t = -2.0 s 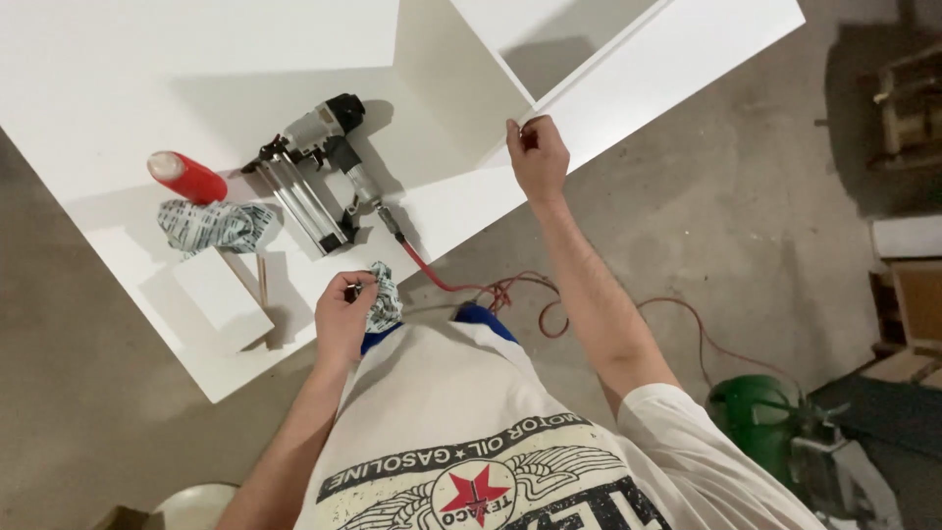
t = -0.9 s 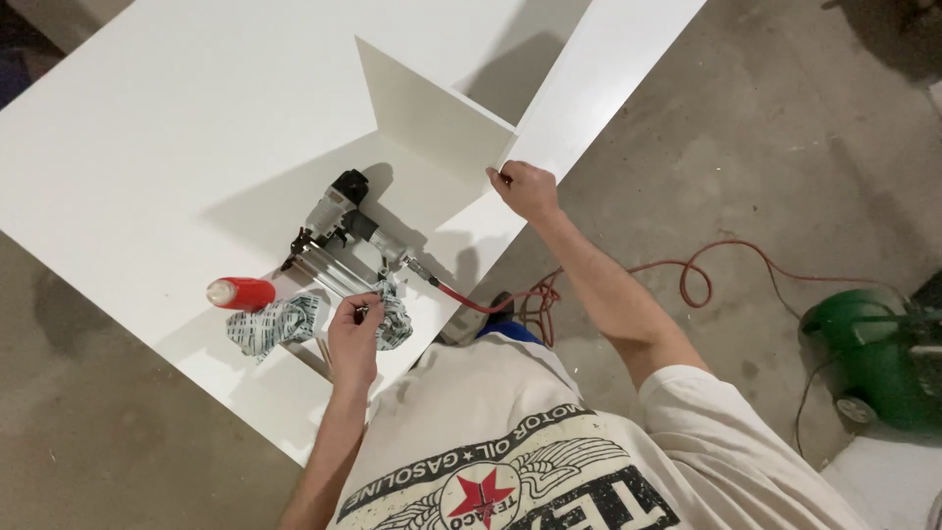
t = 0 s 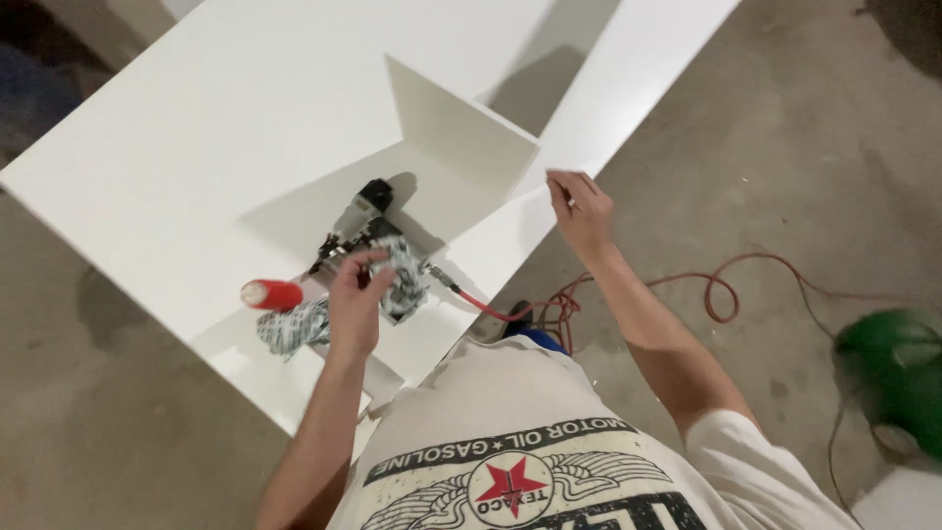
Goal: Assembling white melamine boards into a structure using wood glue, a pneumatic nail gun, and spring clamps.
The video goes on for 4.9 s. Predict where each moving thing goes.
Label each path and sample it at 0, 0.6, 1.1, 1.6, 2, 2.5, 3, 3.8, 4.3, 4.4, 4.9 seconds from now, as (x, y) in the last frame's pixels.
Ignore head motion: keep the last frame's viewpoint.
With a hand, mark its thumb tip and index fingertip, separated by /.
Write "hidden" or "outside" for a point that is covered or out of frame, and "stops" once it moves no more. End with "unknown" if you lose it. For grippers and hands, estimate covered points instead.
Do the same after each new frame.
crumpled patterned rag: (400, 280) (290, 197) (290, 205) stops
small white melamine block: (330, 377) (330, 377) (330, 377) (330, 377) (330, 377) (330, 377) (330, 379) (330, 381) (405, 466) (432, 504) (522, 490)
left hand: (390, 273)/(384, 259) (287, 191)/(298, 184) (470, 288)/(471, 286) (414, 323)/(412, 319) (486, 422)/(478, 424) outside outside outside outside outside (486, 495)/(479, 478)
right hand: (552, 178)/(547, 177) (532, 322)/(536, 317) (503, 280)/(496, 300) (462, 313)/(449, 315) (487, 344)/(487, 357) (430, 478)/(428, 482) outside (320, 409)/(353, 342) (423, 452)/(393, 463) (454, 488)/(422, 511) (553, 480)/(550, 457)

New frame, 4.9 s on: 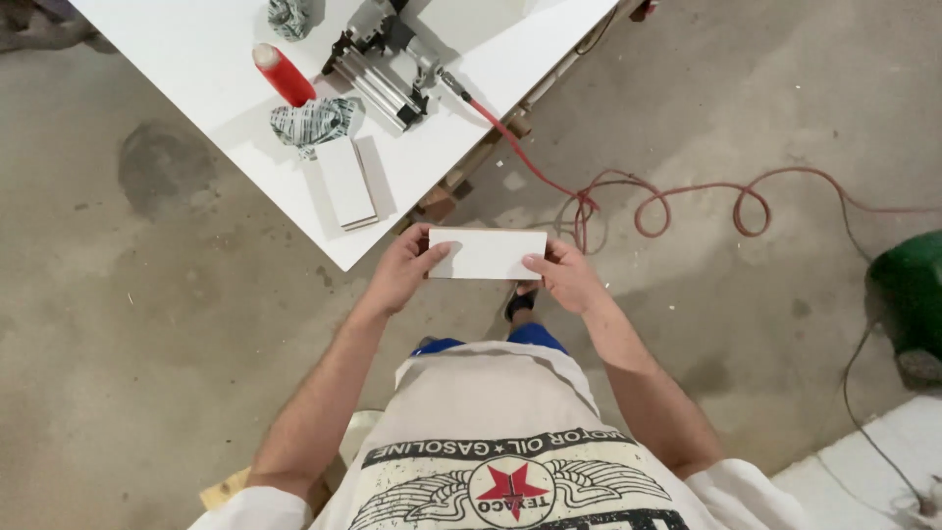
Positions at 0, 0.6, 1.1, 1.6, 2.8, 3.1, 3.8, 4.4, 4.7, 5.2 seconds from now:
small white melamine block: (487, 255) (536, 137) (511, 119) (500, 119) (609, 19) (648, 13) outside outside outside outside
black and orange spring clamp: hidden hidden hidden (320, 271) (524, 64) (489, 42) (497, 27) (508, 20) stops
left hand: (450, 247)/(446, 238) (338, 288)/(319, 271) (362, 242)/(344, 225) (316, 272)/(311, 273) (549, 45)/(505, 61) (507, 36)/(470, 32) (508, 21)/(487, 7) outside outside outside
right hand: (521, 261)/(521, 244) (571, 139)/(571, 123) (550, 123)/(552, 113) (537, 116)/(535, 108) (637, 33)/(625, 22) (676, 12)/(660, 9) outside outside outside outside

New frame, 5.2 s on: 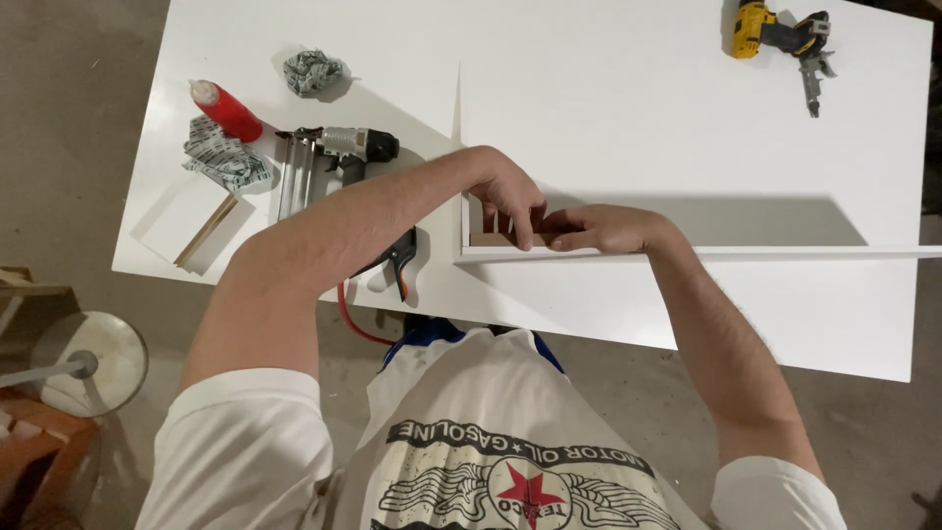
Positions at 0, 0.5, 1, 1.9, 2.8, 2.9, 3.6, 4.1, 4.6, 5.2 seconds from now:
small white melamine block: (527, 240) (523, 236) (515, 237) (516, 237) (509, 239) (509, 237) (497, 237) stops
black and orange spring clamp: (397, 258) (397, 258) (385, 249) (479, 342) (670, 233) (651, 225) (538, 231) (531, 231) stops
left hand: (532, 265)/(532, 236) (519, 254)/(527, 242) (513, 251)/(521, 238) (509, 251)/(517, 243) (508, 249)/(515, 247) (506, 247)/(515, 243) (507, 260)/(509, 244) (505, 260)/(509, 245) (507, 259)/(512, 243) (505, 254)/(516, 242)
right hand: (548, 243)/(540, 233) (463, 354)/(454, 350) (394, 302)/(359, 277) (502, 359)/(464, 299) (699, 258)/(744, 157) (668, 220)/(714, 161) (552, 204)/(568, 196) (545, 217)/(565, 191) (534, 238)/(562, 179) (538, 279)/(573, 164)

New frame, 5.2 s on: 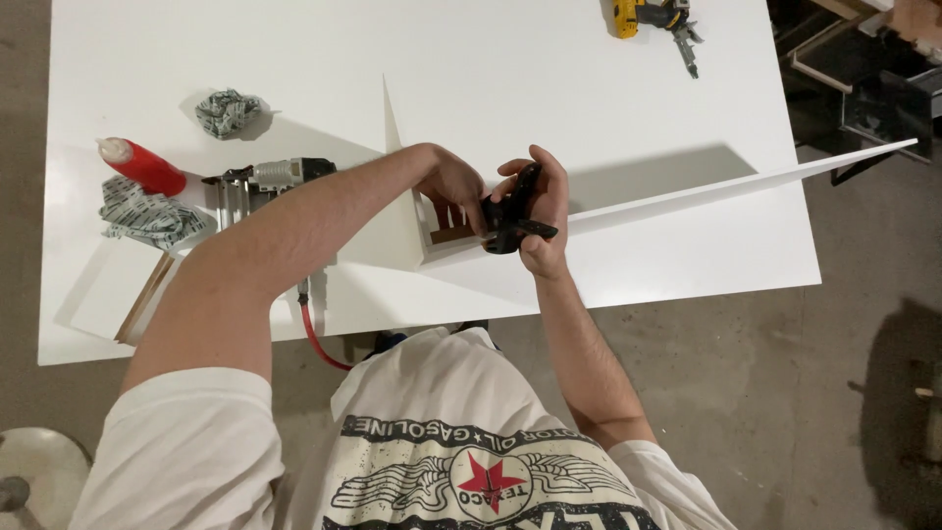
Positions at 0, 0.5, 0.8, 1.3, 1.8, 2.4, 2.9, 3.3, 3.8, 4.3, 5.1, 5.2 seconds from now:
small white melamine block: (474, 230) (476, 225) (478, 224) (480, 220) (504, 211) stops
small white melamine block: (118, 290) (118, 290) (118, 290) (118, 290) (118, 290) (118, 290) (118, 290) (129, 270) (196, 374) (594, 103) (487, 203) (483, 204)
black and orange spring clamp: (508, 215) (510, 211) (530, 199) stops
left hand: (486, 247)/(490, 235) (485, 244)/(490, 231) (482, 241)/(489, 228) (468, 240)/(478, 229) (391, 262)/(390, 267) (493, 334)/(474, 322) (198, 344)/(177, 336) (166, 290)/(141, 267) (293, 374)/(266, 304) (412, 284)/(406, 278) (422, 271)/(414, 241) (428, 270)/(415, 243)
right hand: (532, 256)/(535, 147) (547, 262)/(549, 147) (592, 193)/(567, 166) (539, 227)/(540, 197) (600, 329)/(588, 329) (525, 322)/(483, 321) (370, 384)/(365, 391) (312, 347)/(316, 364) (339, 355)/(285, 268) (583, 98)/(572, 98) (489, 225)/(472, 222) (487, 227)/(469, 225)

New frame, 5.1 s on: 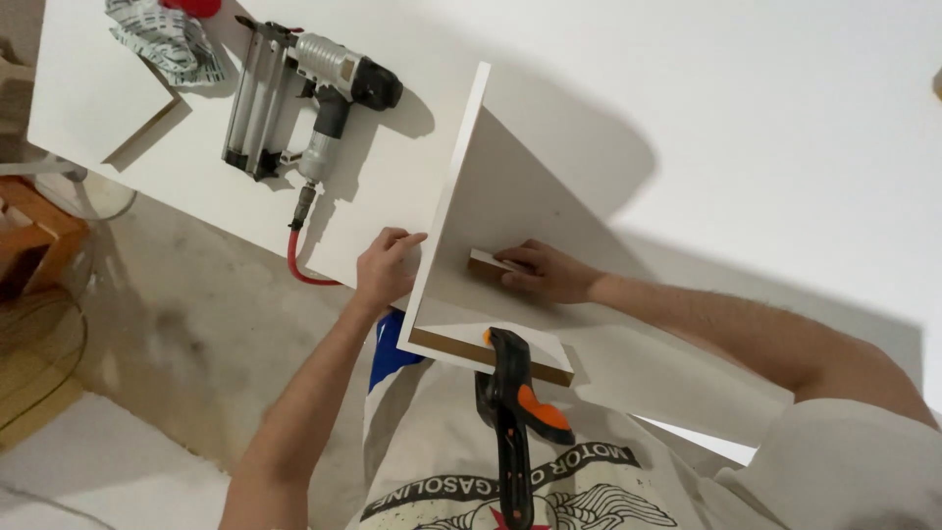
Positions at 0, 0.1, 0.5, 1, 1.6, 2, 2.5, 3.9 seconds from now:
small white melamine block: (512, 272) (507, 271) (483, 271) (483, 272) (488, 276) (486, 276) (488, 275) hidden
left hand: (419, 264)/(425, 234) (426, 267)/(425, 236) (432, 263)/(423, 236) (436, 264)/(426, 239) (438, 264)/(429, 240) (436, 262)/(432, 246) (421, 263)/(422, 261) (290, 452)/(313, 429)
right hand: (507, 282)/(499, 256) (503, 284)/(493, 258) (485, 282)/(477, 259) (477, 272)/(467, 255) (513, 277)/(507, 258) (520, 288)/(513, 275) (549, 274)/(539, 276) (274, 414)/(289, 420)

